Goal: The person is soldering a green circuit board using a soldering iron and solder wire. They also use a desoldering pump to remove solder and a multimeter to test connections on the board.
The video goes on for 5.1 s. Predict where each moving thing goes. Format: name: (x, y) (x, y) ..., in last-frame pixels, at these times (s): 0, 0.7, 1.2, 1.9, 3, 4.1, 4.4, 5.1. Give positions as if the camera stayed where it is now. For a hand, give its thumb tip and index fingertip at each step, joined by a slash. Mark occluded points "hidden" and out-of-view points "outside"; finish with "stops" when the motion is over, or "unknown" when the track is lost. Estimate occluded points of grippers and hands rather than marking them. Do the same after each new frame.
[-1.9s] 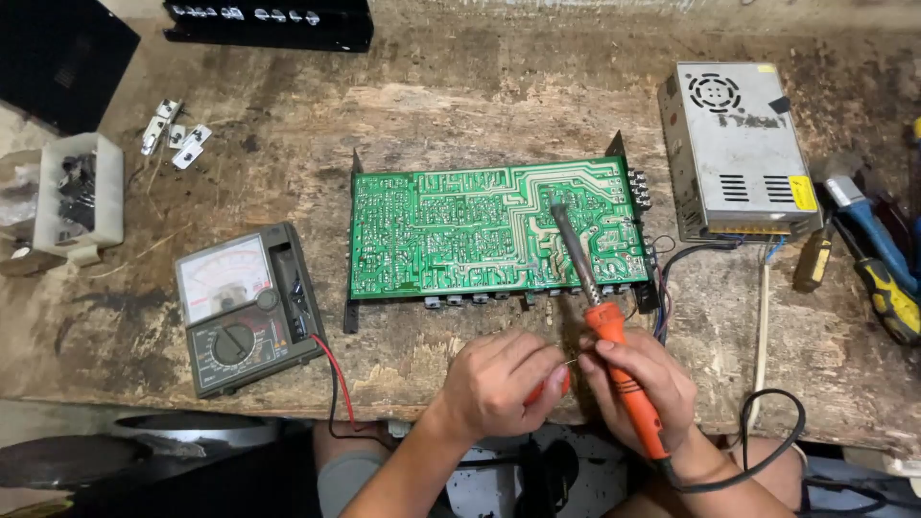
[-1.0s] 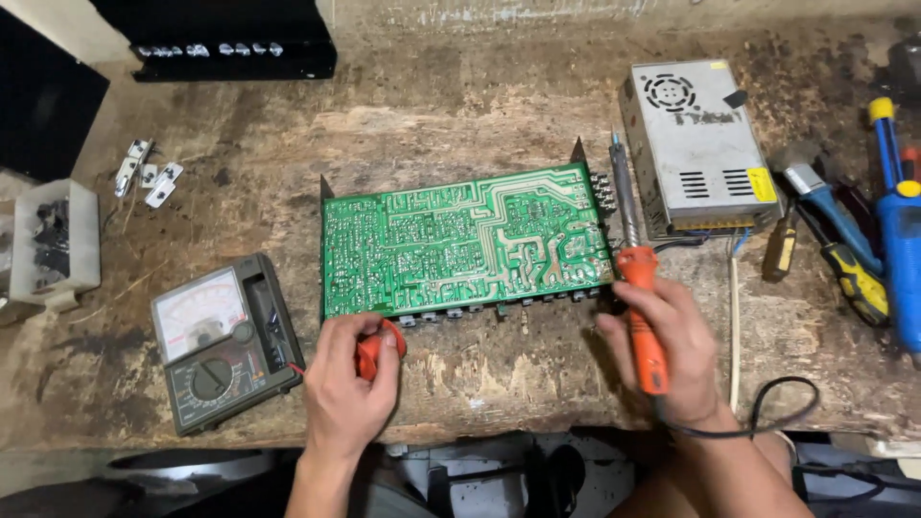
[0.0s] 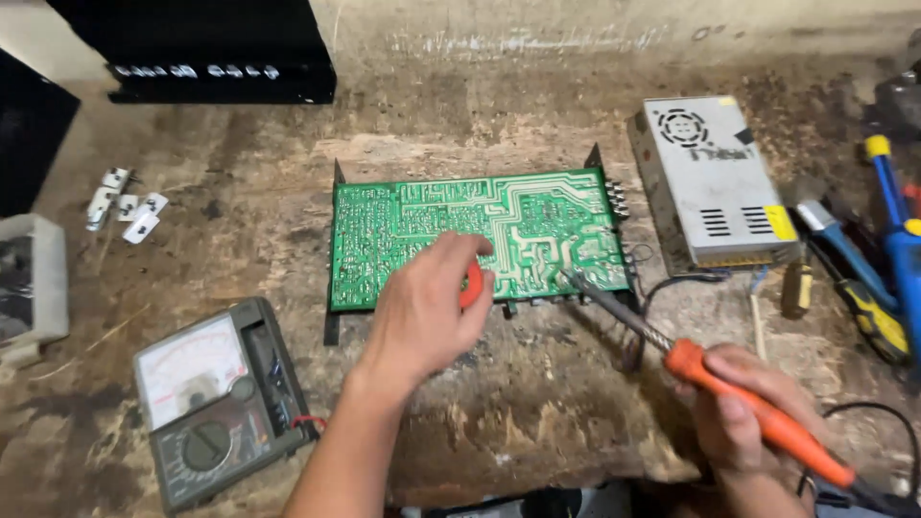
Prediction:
orange soldering iron: (691, 363) (646, 380) (635, 378) (625, 380) (625, 379) (657, 342) (653, 349) (698, 376)
red solder wire spool: (469, 283) hidden hidden hidden hidden (603, 395) (601, 387) (536, 322)
left hand: (487, 271)/(489, 253) (495, 297)/(495, 283) (501, 302)/(504, 280) (505, 298)/(507, 276) (497, 303)/(501, 282) (619, 384)/(618, 382) (617, 373)/(614, 371) (550, 300)/(549, 287)
right hand: (730, 402)/(721, 367) (677, 419)/(667, 382) (656, 416)/(650, 380) (645, 419)/(641, 388) (645, 420)/(638, 386) (642, 403)/(658, 364) (643, 390)/(653, 371) (716, 423)/(714, 393)

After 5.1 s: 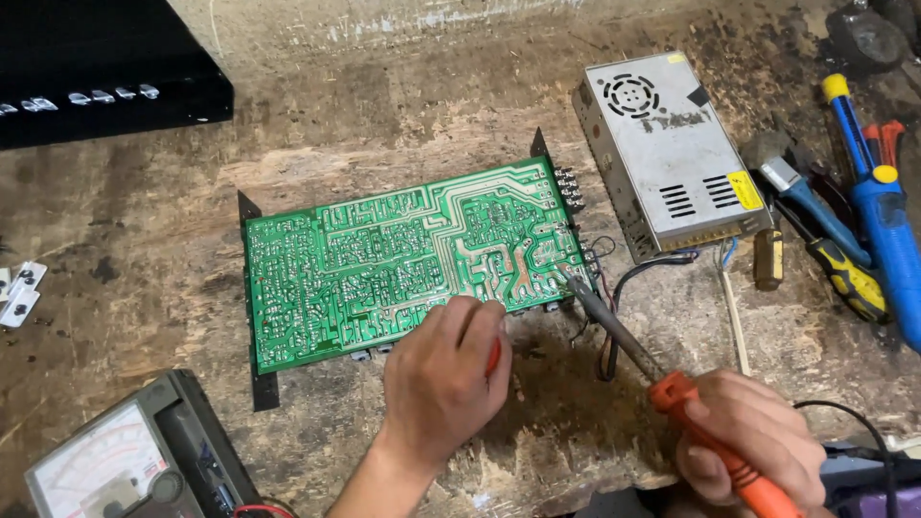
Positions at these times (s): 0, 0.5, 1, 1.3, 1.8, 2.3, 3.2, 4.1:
orange soldering iron: (675, 396) (665, 417) (661, 418) (659, 415) (658, 415) (671, 411) (715, 315) (642, 300)
red solder wire spool: (489, 354) (505, 356) (507, 357) (508, 357) (510, 358) (486, 349) (465, 356) (416, 328)
left hand: (503, 324)/(498, 312) (506, 329)/(507, 318) (506, 329)/(507, 315) (508, 326)/(508, 316) (510, 323)/(511, 313) (497, 318)/(491, 303) (489, 328)/(484, 314) (433, 310)/(432, 302)
right hand: (700, 453)/(695, 412) (690, 469)/(683, 428) (688, 475)/(679, 427) (683, 469)/(672, 422) (683, 472)/(677, 421) (707, 467)/(693, 423) (686, 362)/(688, 330) (604, 350)/(618, 318)

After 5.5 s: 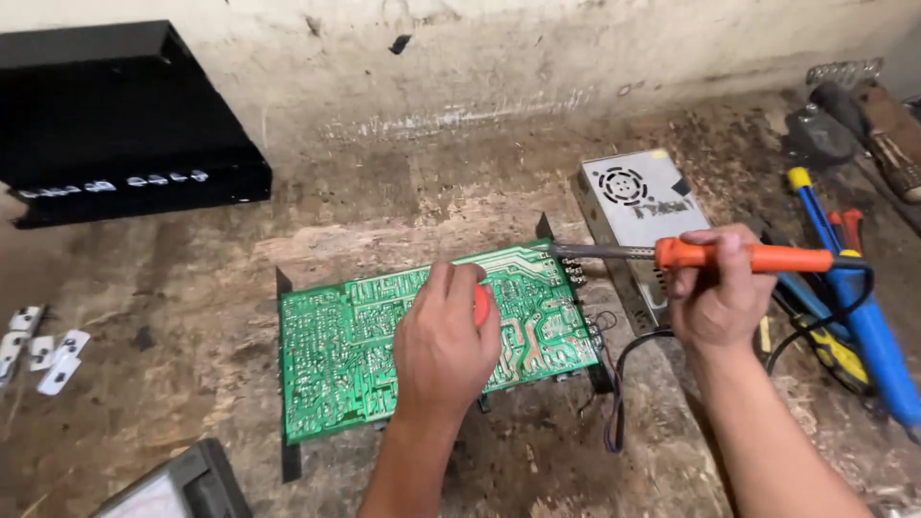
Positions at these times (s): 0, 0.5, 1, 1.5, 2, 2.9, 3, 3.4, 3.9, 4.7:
orange soldering iron: (676, 253) (665, 257) (654, 260) (647, 258) (644, 250) (636, 264) (636, 262) (636, 273) (633, 276) (624, 284)
red solder wire spool: (479, 305) (474, 301) (484, 300) (476, 298) (458, 292) (459, 296) (456, 296) (454, 301) stops
left hand: (485, 297)/(478, 283) (482, 289)/(472, 280) (484, 295)/(479, 276) (478, 290)/(470, 277) (467, 282)/(451, 273) (464, 290)/(453, 279) (461, 287)/(450, 277) (458, 301)/(448, 288) (454, 303)/(446, 294) (457, 308)/(446, 298)
right hand: (731, 237)/(694, 244) (701, 233)/(686, 241) (690, 237)/(674, 245) (680, 236)/(663, 245) (700, 244)/(662, 241) (679, 254)/(650, 249) (682, 253)/(651, 247) (681, 260)/(648, 257) (676, 267)/(649, 261) (662, 271)/(637, 266)

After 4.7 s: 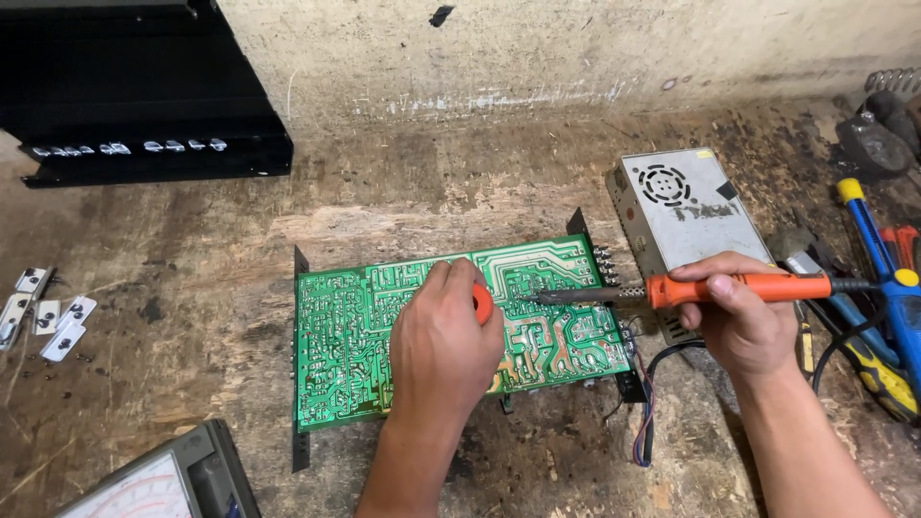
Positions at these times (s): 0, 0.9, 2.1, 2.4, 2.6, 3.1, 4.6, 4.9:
orange soldering iron: (666, 292) (674, 286) (667, 291) (662, 292) (663, 293) (780, 225) outside outside
red solder wire spool: (481, 302) (476, 300) (481, 302) (482, 303) (482, 304) (453, 293) (492, 476) (492, 476)
left hand: (485, 305)/(475, 293) (481, 299)/(472, 289) (483, 305)/(473, 292) (485, 304)/(475, 291) (485, 305)/(475, 290) (477, 286)/(473, 263) unknown
right hand: (712, 280)/(683, 273) (725, 277)/(692, 269) (713, 282)/(683, 276) (706, 283)/(683, 275) (710, 284)/(681, 277) (799, 268)/(777, 217) outside outside

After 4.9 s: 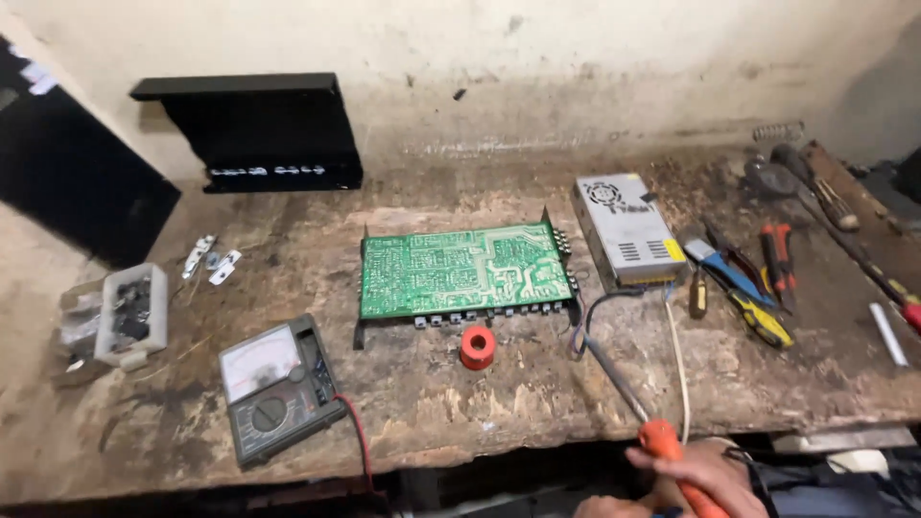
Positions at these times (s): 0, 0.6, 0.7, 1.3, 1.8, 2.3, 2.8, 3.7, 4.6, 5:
orange soldering iron: (659, 439) (600, 227) (598, 241) (586, 249) (585, 250) (584, 251) (582, 254) (593, 232) (750, 238) (606, 264)
blue and yellow desoldering pump: hidden (393, 187) (392, 202) (389, 216) (392, 214) (397, 215) (422, 223) (370, 211) (700, 241) (687, 230)
left hand: (636, 517)/(633, 509) (387, 165)/(398, 152) (387, 177)/(394, 166) (389, 193)/(398, 184) (395, 195)/(403, 186) (401, 197)/(408, 187) (442, 198)/(433, 192) (368, 199)/(395, 183) (389, 235)/(360, 230) (406, 241)/(367, 225)
right hand: (686, 510)/(652, 467) (630, 220)/(611, 216) (627, 225)/(610, 228) (609, 240)/(598, 238) (606, 241)/(598, 239) (605, 241)/(595, 240) (603, 246)/(595, 244) (619, 234)/(607, 223) (729, 259)/(741, 244) (622, 277)/(625, 262)

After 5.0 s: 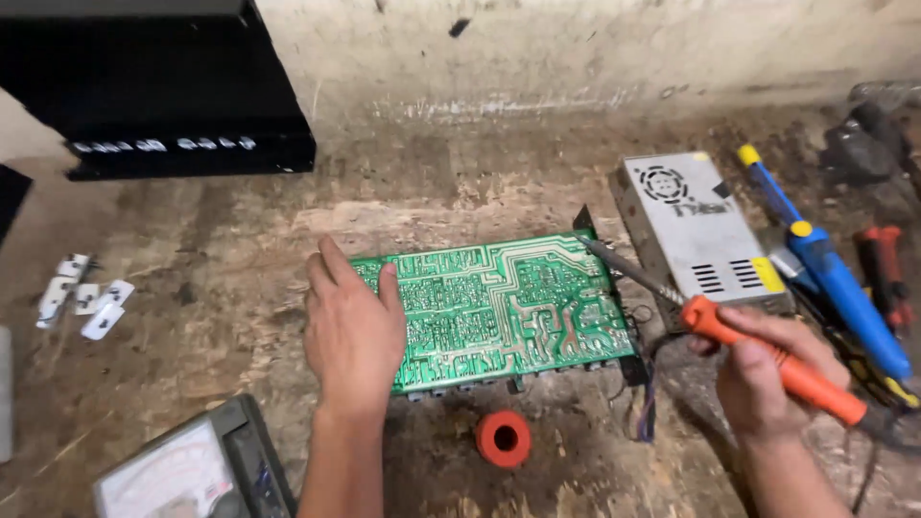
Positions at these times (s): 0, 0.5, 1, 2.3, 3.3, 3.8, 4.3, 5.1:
orange soldering iron: (704, 317) (646, 353) (637, 357) (631, 361) (631, 362) (625, 366) (633, 366) (634, 366)
left hand: (388, 266)/(325, 240) (412, 261)/(325, 234) (417, 265)/(326, 237) (420, 275)/(328, 237) stops
right hand: (739, 348)/(731, 313) (672, 383)/(669, 357) (663, 390)/(661, 361) (653, 396)/(647, 372) (652, 398)/(647, 371) (645, 402)/(640, 377) (656, 404)/(653, 378) (658, 406)/(650, 376)

